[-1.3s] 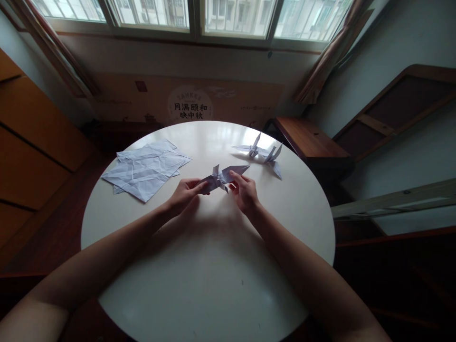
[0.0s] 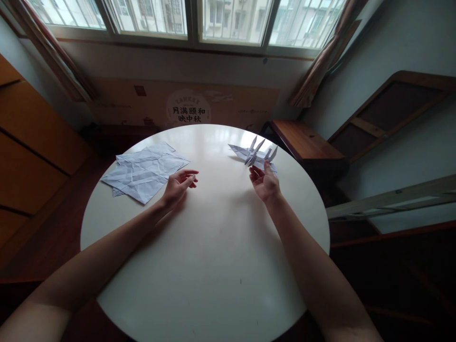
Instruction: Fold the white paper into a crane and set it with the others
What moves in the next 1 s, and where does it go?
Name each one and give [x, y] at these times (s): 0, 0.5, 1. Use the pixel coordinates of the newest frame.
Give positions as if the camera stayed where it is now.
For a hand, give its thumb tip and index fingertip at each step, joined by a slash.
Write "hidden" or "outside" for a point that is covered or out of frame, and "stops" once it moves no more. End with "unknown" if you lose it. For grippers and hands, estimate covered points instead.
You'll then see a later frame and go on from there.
left hand: [198, 176]/[198, 173] [188, 175]/[190, 170] [176, 175]/[171, 168]
right hand: [264, 159]/[262, 164] [263, 162]/[272, 157] [226, 183]/[221, 183]

